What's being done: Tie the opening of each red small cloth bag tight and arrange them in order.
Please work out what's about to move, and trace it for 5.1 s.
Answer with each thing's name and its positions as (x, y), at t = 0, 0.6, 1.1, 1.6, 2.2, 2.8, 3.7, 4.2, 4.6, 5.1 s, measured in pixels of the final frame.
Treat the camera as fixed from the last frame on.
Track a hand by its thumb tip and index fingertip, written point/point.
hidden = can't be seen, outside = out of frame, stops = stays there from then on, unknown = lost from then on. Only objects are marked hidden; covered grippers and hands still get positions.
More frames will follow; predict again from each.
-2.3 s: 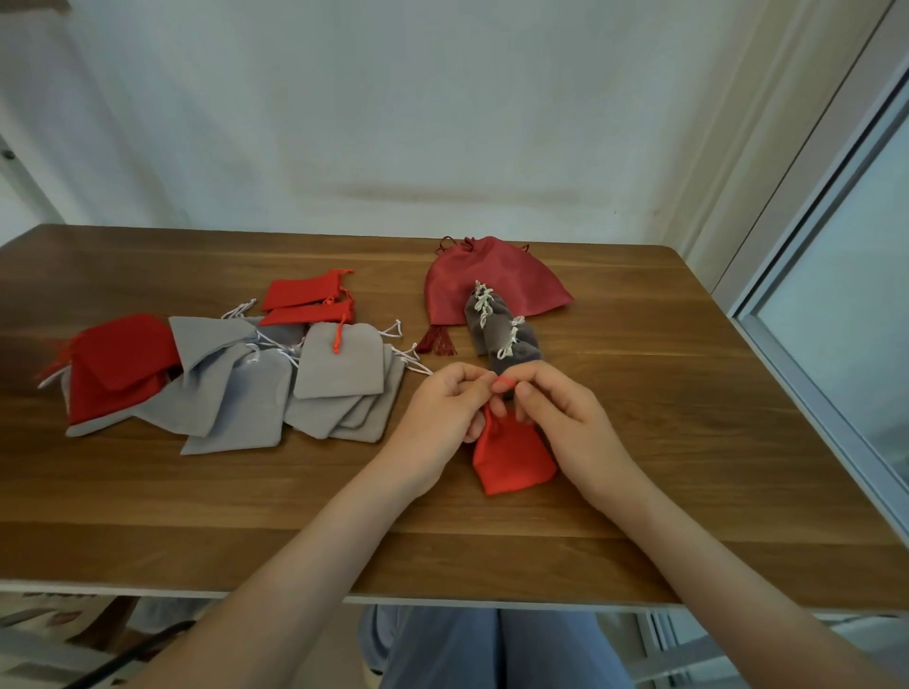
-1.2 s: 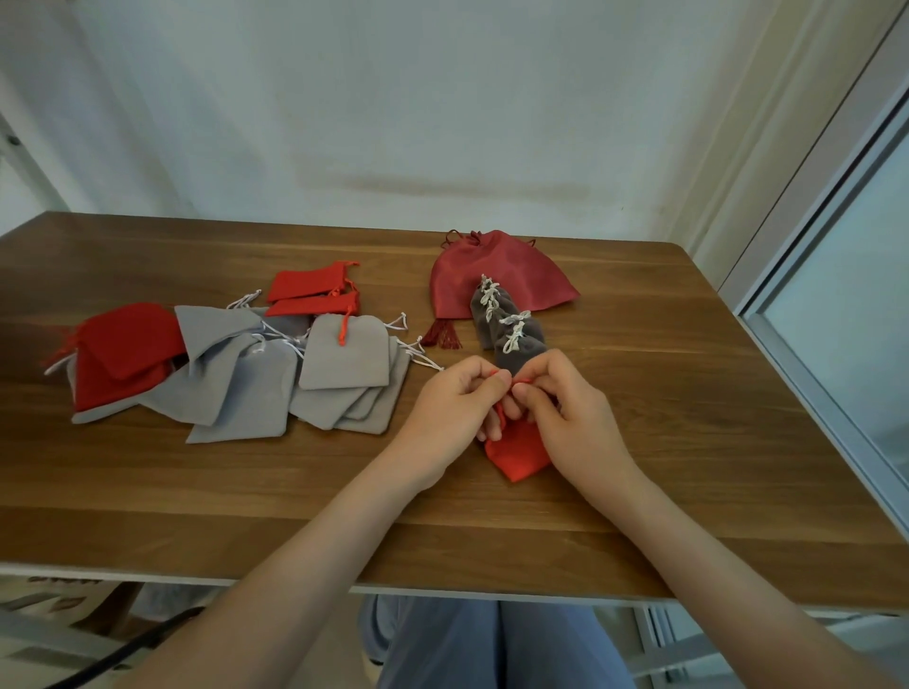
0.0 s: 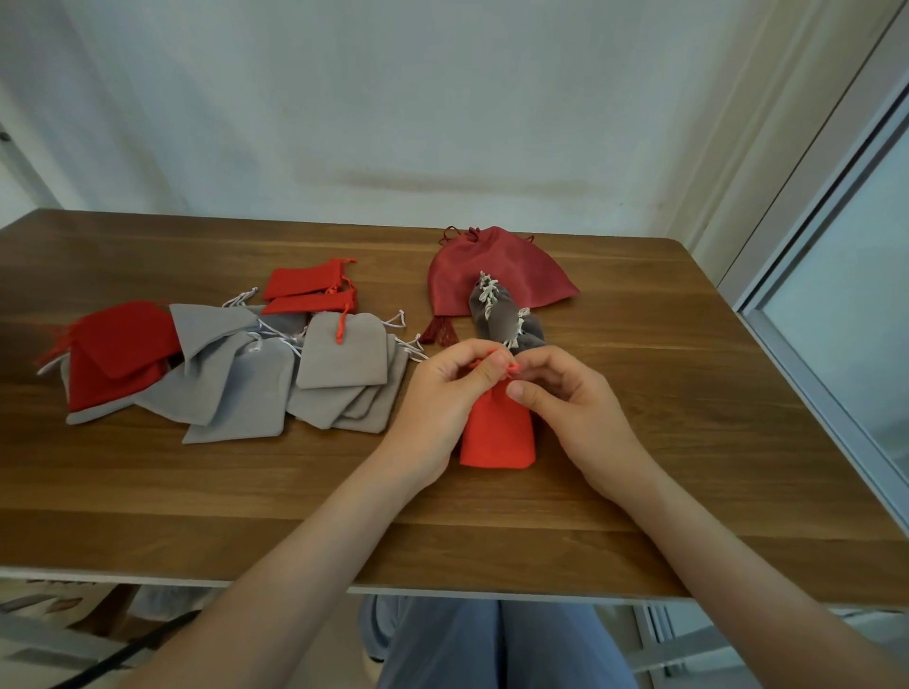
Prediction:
small red drawstring bag: (497, 428) (503, 436) (510, 438) (505, 440) (526, 455) (513, 442) (498, 439) (499, 438) (505, 410) (541, 367)
left hand: (513, 354)/(526, 361) (523, 360)/(532, 361) (508, 356)/(517, 361) (513, 357)/(522, 369) (510, 392)/(505, 393) (498, 379)/(488, 388) (499, 367)/(490, 341) (498, 362)/(489, 367) (468, 356)/(467, 359) (486, 320)/(478, 324)
right hand: (506, 389)/(503, 367) (507, 381)/(512, 383) (508, 381)/(505, 387) (505, 378)/(498, 388) (507, 386)/(504, 399) (517, 369)/(506, 392) (511, 377)/(505, 392) (512, 374)/(503, 389) (536, 359)/(530, 377) (547, 348)/(558, 308)

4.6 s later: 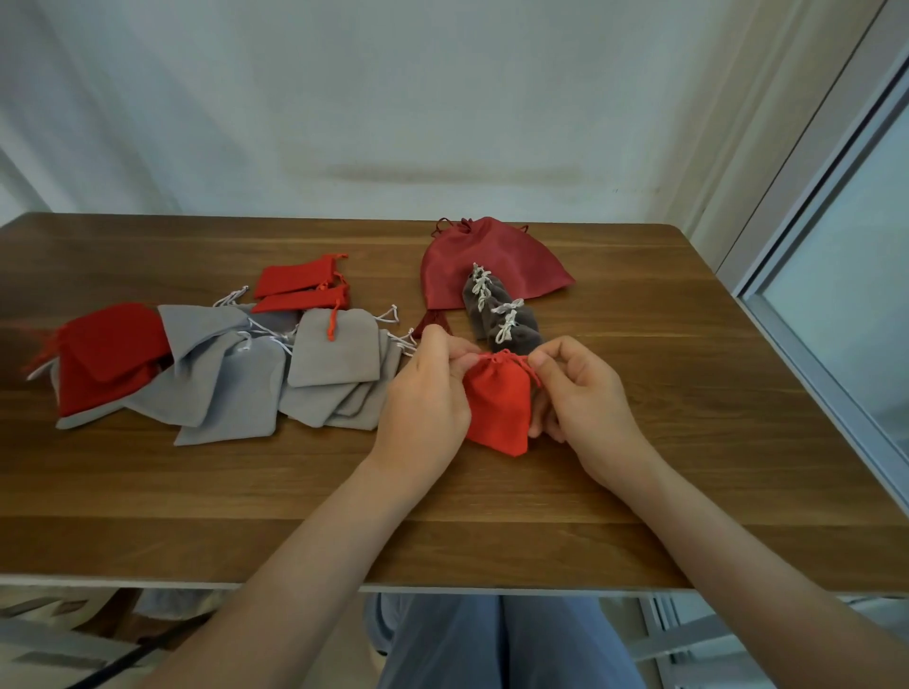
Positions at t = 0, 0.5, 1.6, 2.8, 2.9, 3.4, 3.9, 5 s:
small red drawstring bag: (498, 403) (533, 360) (543, 285) stops
small red drawstring bag: (301, 300) (301, 300) (301, 300) (325, 295) (323, 283) (454, 353) (497, 372) (474, 409)
left hand: (460, 350)/(460, 353) (477, 313)/(469, 317) (381, 319)/(405, 288) (306, 296)/(316, 296) (301, 283)/(312, 288) (453, 289)/(436, 261) (444, 301)/(444, 330) (470, 320)/(469, 341)
right hand: (530, 351)/(524, 369) (540, 340)/(550, 299) (539, 265)/(535, 233) (355, 311)/(319, 277) (349, 292)/(335, 240) (436, 293)/(435, 307) (542, 281)/(540, 253) (472, 329)/(480, 361)

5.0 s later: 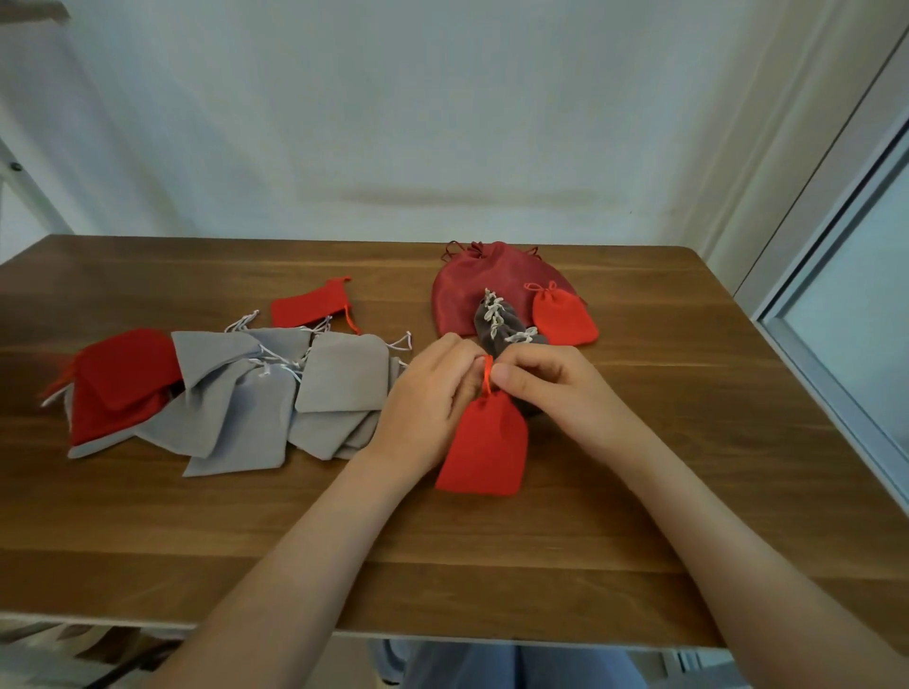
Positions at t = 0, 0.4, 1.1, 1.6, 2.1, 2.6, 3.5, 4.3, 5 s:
small red drawstring bag: (486, 446) (488, 449) (489, 455) (485, 459) (494, 453) (483, 413) (482, 436) (487, 442) (491, 439)
left hand: (483, 353)/(482, 373) (490, 372)/(499, 377) (497, 362)/(472, 330) (490, 370)/(498, 367) (502, 380)/(504, 395) (477, 339)/(505, 350) (484, 352)/(470, 344) (495, 367)/(504, 361) (482, 355)/(486, 365)
right hand: (485, 364)/(492, 396) (486, 372)/(510, 396) (494, 364)/(466, 353) (497, 371)/(495, 355) (497, 361)/(488, 323) (481, 368)/(486, 353) (517, 332)/(516, 377) (496, 371)/(498, 342) (490, 367)/(485, 354)

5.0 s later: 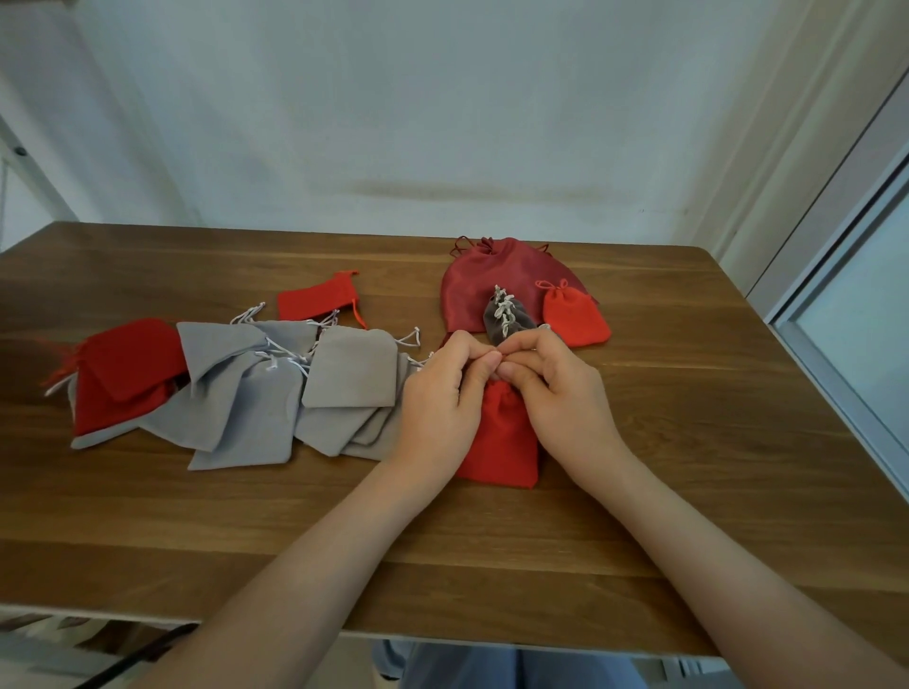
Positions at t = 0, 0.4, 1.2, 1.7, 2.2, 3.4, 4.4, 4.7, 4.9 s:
small red drawstring bag: (501, 439) (500, 439) (492, 425) (507, 427) (516, 451) (483, 431) (552, 363) (614, 338) (582, 333)
left hand: (494, 353)/(498, 363) (497, 351)/(499, 373) (491, 344)/(506, 337) (499, 351)/(510, 352) (490, 391)/(487, 394) (484, 353)/(467, 351) (519, 306)/(523, 327) (541, 302)/(539, 307) (534, 301)/(536, 305)
right hand: (501, 364)/(496, 352) (514, 362)/(499, 352) (500, 360)/(493, 367) (501, 358)/(500, 378) (493, 378)/(492, 401) (497, 361)/(490, 373) (539, 334)/(546, 287) (618, 303)/(617, 284) (592, 309)/(585, 291)

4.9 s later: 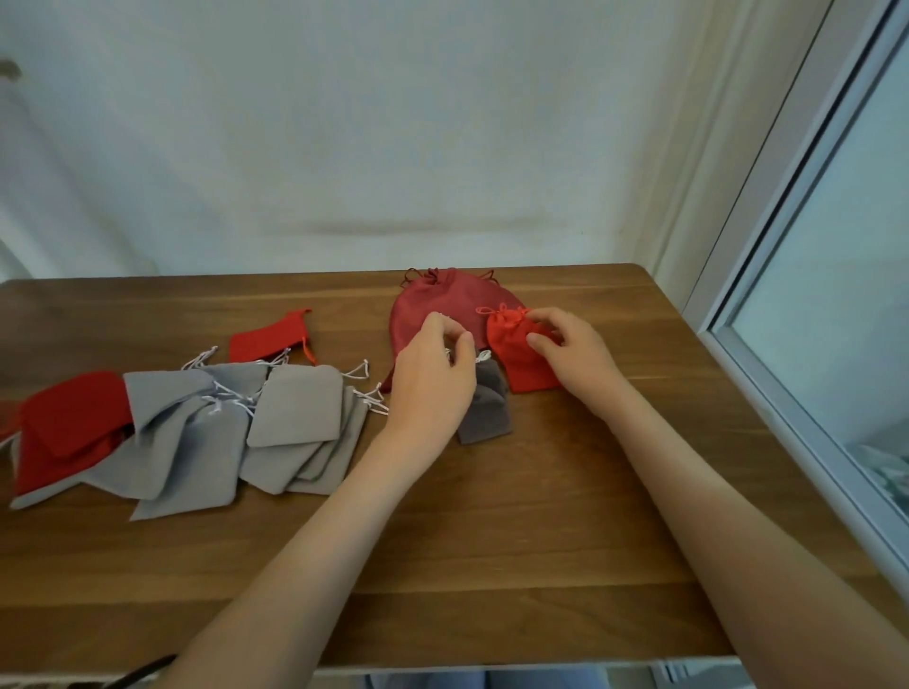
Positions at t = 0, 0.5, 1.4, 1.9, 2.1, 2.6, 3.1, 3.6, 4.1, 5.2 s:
small red drawstring bag: (524, 354) (505, 335) (524, 357) stops
small red drawstring bag: (75, 415) (75, 415) (75, 415) (92, 396) (83, 396) (262, 354) (375, 411) (399, 477) (435, 492) (427, 525)
left hand: (463, 329)/(466, 333) (386, 352)/(400, 352) (47, 416)/(55, 409) (117, 404)/(19, 406) (76, 410)/outside (252, 340)/(258, 325) (354, 346)/(357, 396) (340, 405)/(306, 463) (371, 418)/(363, 456) (387, 412)/(397, 436)
right hand: (528, 331)/(522, 314) (488, 319)/(479, 291) (272, 401)/(246, 391) (274, 425)/(260, 414) (274, 425)/(260, 414) (303, 333)/(323, 284) (396, 361)/(385, 346) (434, 395)/(440, 423) (476, 416)/(463, 401) (408, 425)/(394, 404)

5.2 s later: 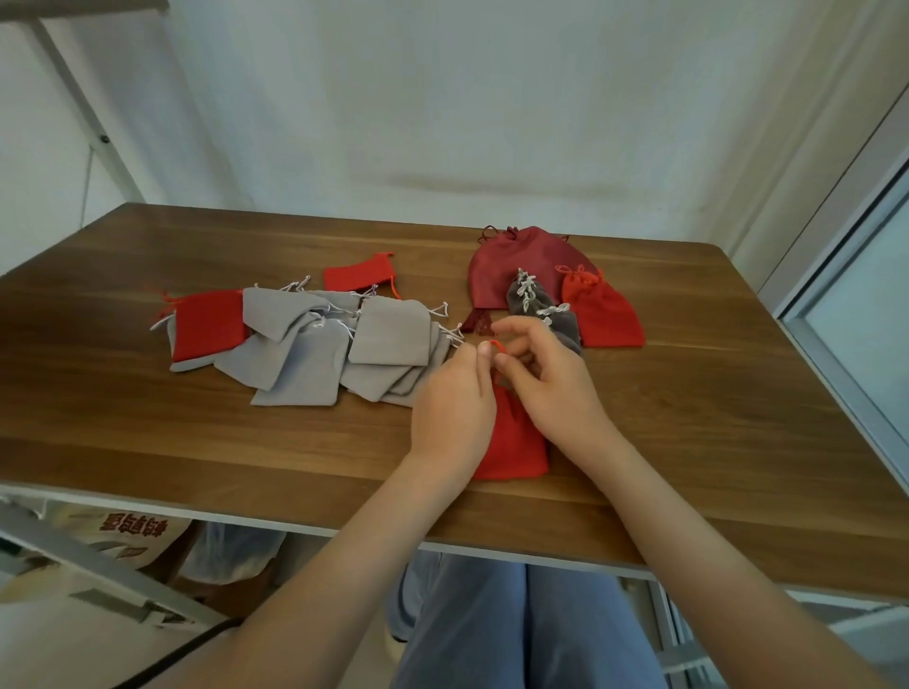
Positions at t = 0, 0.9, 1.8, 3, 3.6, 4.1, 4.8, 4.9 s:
small red drawstring bag: (511, 439) (522, 427) (526, 431) (494, 430) (498, 436) (496, 431) (486, 426) (487, 426)
left hand: (482, 339)/(483, 365) (512, 362)/(531, 365) (522, 359)/(537, 366) (493, 348)/(511, 358) (507, 357)/(518, 355) (488, 345)/(504, 369) (487, 339)/(500, 351) (486, 338)/(501, 354)
right hand: (496, 355)/(486, 335) (511, 345)/(504, 347) (508, 346)/(514, 296) (511, 342)/(504, 363) (510, 366)/(501, 332) (504, 360)/(498, 359) (491, 373)/(483, 379) (489, 371)/(484, 378)

